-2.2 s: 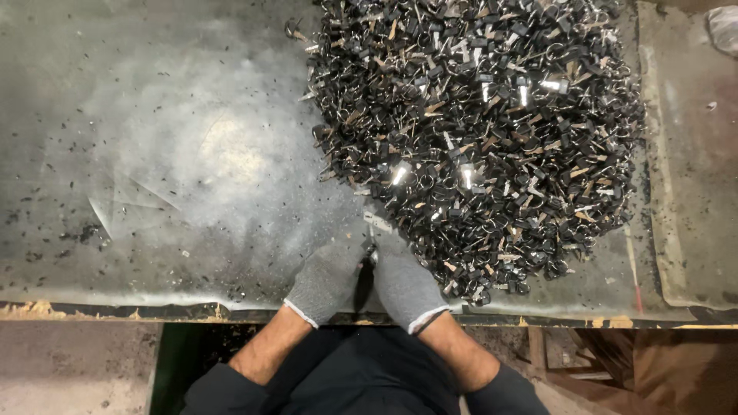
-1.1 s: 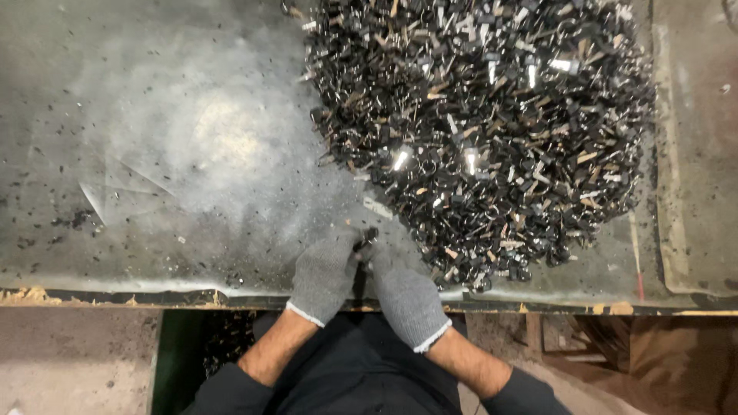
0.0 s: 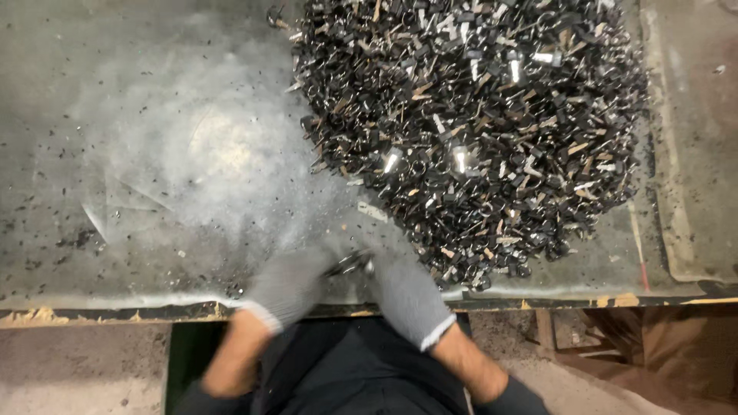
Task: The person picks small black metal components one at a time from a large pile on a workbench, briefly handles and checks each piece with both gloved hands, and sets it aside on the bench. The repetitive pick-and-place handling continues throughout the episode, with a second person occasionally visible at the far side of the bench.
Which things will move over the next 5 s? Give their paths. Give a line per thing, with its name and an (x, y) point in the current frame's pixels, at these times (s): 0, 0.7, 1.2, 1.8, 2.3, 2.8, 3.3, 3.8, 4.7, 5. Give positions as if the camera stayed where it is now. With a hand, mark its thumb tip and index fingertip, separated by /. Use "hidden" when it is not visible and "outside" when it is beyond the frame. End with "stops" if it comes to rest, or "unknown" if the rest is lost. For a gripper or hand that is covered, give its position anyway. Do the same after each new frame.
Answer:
black-headed keys on a ring: hidden (365, 240) (360, 252) (371, 244) (369, 243) (369, 239) (369, 241) (364, 236) (368, 251) (380, 244)
left hand: (329, 277)/(325, 274) (359, 243)/(357, 234) (350, 264)/(355, 244) (355, 259)/(356, 249) (357, 260)/(361, 247) (357, 261)/(358, 250) (358, 261)/(363, 241) (351, 263)/(363, 246) (347, 266)/(352, 250) (370, 247)/(374, 230)
right hand: (368, 276)/(384, 267) (371, 280)/(383, 260) (384, 278)/(385, 268) (381, 273)/(382, 257) (383, 269)/(382, 261) (381, 260)/(384, 243) (377, 260)/(385, 242) (374, 272)/(382, 262) (373, 291)/(383, 272) (384, 273)/(397, 263)

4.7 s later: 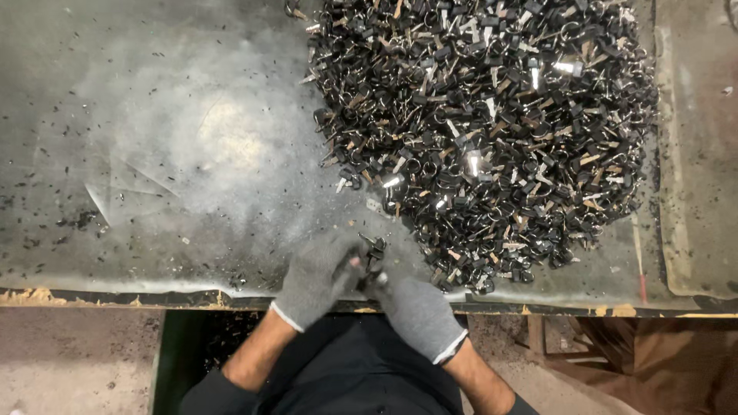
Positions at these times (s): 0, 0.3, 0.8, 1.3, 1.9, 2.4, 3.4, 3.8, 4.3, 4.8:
black-headed keys on a ring: (374, 250) (386, 243) (379, 235) (383, 245) (389, 235) (389, 247) (381, 241) (378, 232) (355, 264) hidden
black-headed keys on a ring: (349, 180) (349, 180) (349, 180) (349, 180) (349, 180) (349, 180) (349, 180) (349, 180) (349, 180) (354, 200)
left hand: (353, 264)/(359, 248) (375, 246)/(381, 229) (365, 252)/(375, 235) (367, 256)/(380, 236) (360, 260)/(376, 240) (369, 263)/(365, 254) (370, 258)/(366, 247) (366, 256)/(364, 242) (335, 279)/(339, 264) (364, 207)/(366, 192)
right hand: (377, 290)/(387, 271) (388, 273)/(401, 263) (392, 265)/(398, 243) (394, 265)/(392, 253) (392, 273)/(398, 255) (401, 283)/(402, 272) (386, 271)/(395, 240) (383, 268)/(398, 242) (385, 273)/(397, 264) (385, 284)/(395, 264)

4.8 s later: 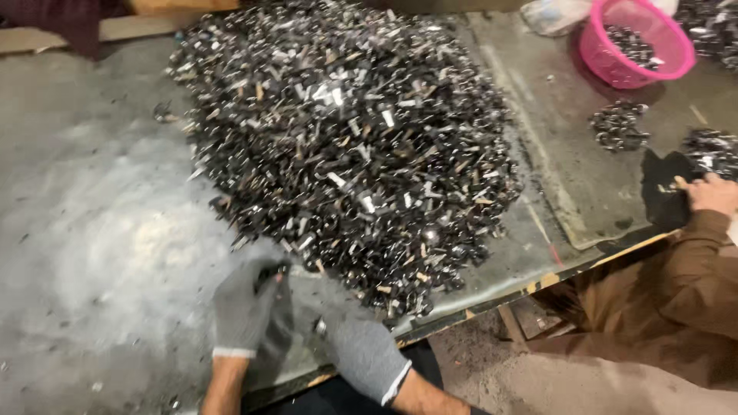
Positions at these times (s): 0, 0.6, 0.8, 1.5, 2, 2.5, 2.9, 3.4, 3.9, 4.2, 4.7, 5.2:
black-headed keys on a ring: (274, 270) (307, 303) (316, 304) (314, 299) (310, 298) (316, 289) (316, 291) (312, 290) (314, 309) stops
left hand: (280, 275)/(277, 260) (307, 322)/(298, 291) (307, 318)/(293, 294) (302, 318)/(302, 301) (299, 316)/(303, 296) (300, 316)/(300, 294) (294, 321)/(305, 301) (297, 327)/(301, 304) (297, 328)/(298, 311) (294, 327)/(301, 300) (296, 331)/(305, 304) (300, 330)/(302, 312)
right hand: (327, 342)/(331, 317) (324, 329)/(335, 299) (324, 334)/(333, 313) (326, 322)/(328, 303) (326, 314)/(332, 307) (326, 320)/(326, 303) (324, 331)/(326, 311) (327, 327)/(327, 305) (331, 336)/(332, 313) (328, 335)/(323, 316) (326, 338)/(327, 320) (326, 327)/(328, 313)

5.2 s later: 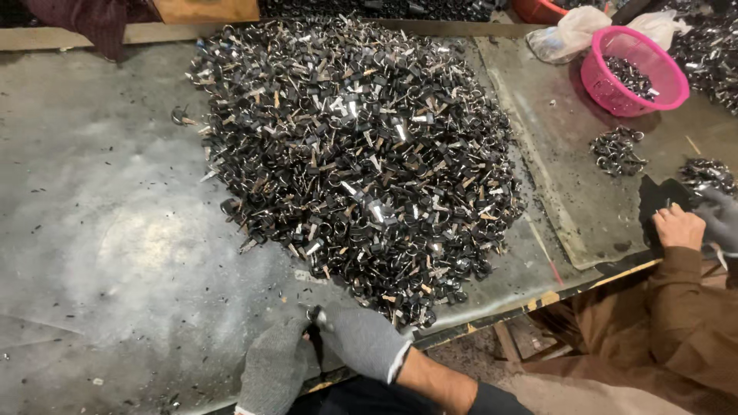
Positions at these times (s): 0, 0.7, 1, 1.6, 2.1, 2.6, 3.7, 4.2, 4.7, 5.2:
black-headed keys on a ring: (314, 314) (306, 303) (309, 300) (319, 307) (317, 304) (315, 306) (318, 294) (314, 299) (325, 303) (322, 307)
left hand: (303, 337)/(305, 320) (298, 333)/(281, 297) (299, 333)/(297, 315) (311, 309)/(315, 299) (299, 322)/(303, 308) (302, 325)/(307, 305) (297, 329)/(307, 304) (300, 332)/(298, 315) (308, 339)/(301, 334) (308, 333)/(304, 321)
right hand: (329, 336)/(331, 322) (321, 339)/(318, 315) (319, 330)/(329, 320) (330, 348)/(336, 335) (318, 325)/(329, 318) (331, 325)/(330, 313) (325, 336)/(325, 322) (322, 326)/(323, 315) (327, 337)/(333, 328) (329, 331)/(334, 318)

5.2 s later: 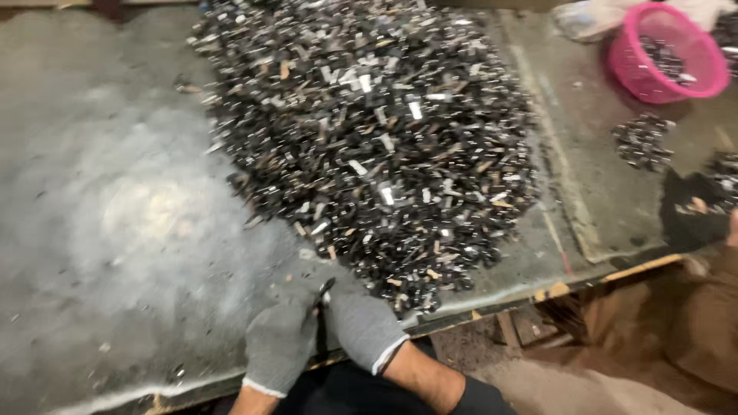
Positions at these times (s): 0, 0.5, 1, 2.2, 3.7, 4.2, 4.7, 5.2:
black-headed keys on a ring: (326, 287) (318, 299) (308, 286) hidden hidden hidden hidden hidden
black-headed keys on a ring: hidden hidden hidden (321, 265) (316, 280) (321, 282) (317, 288) (314, 286)
left hand: (312, 312)/(308, 300) (316, 290)/(332, 264) (304, 302)/(300, 284) (312, 259)/(319, 231) (302, 309)/(302, 291) (306, 308)/(307, 298) (303, 307)/(311, 291) (304, 308)/(300, 282)
right hand: (333, 311)/(339, 298) (318, 344)/(323, 325) (325, 312)/(325, 280) (323, 317)/(334, 294) (325, 315)/(325, 290) (337, 314)/(335, 293) (332, 305)/(332, 275) (337, 300)/(340, 287)

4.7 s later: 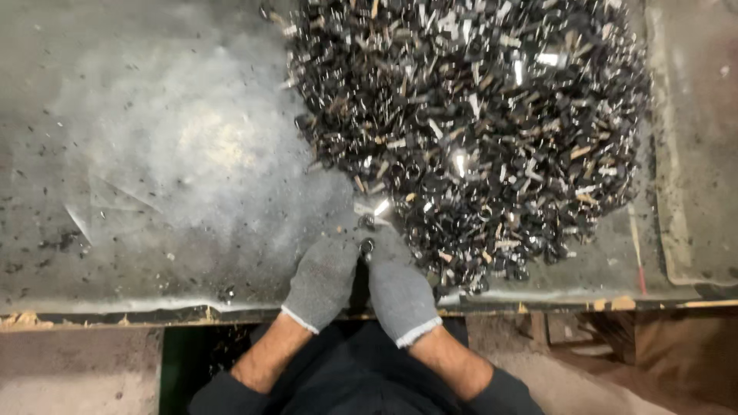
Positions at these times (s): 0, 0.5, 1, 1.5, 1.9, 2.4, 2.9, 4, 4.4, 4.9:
left hand: (351, 262)/(362, 248) (352, 263)/(353, 237) (350, 265)/(354, 240) (354, 272)/(356, 258) (360, 273)/(349, 270) (359, 254)/(359, 243) (352, 260)/(353, 248) (354, 262)/(356, 251) (355, 263)/(361, 246) (350, 262)/(359, 238)
right hand: (379, 267)/(384, 237) (385, 263)/(389, 250) (369, 264)/(371, 252) (382, 276)/(387, 262) (380, 275)/(384, 260) (382, 274)/(395, 263) (372, 270)/(380, 262) (374, 267)/(383, 258) (376, 264)/(379, 241) (371, 264)/(380, 253)

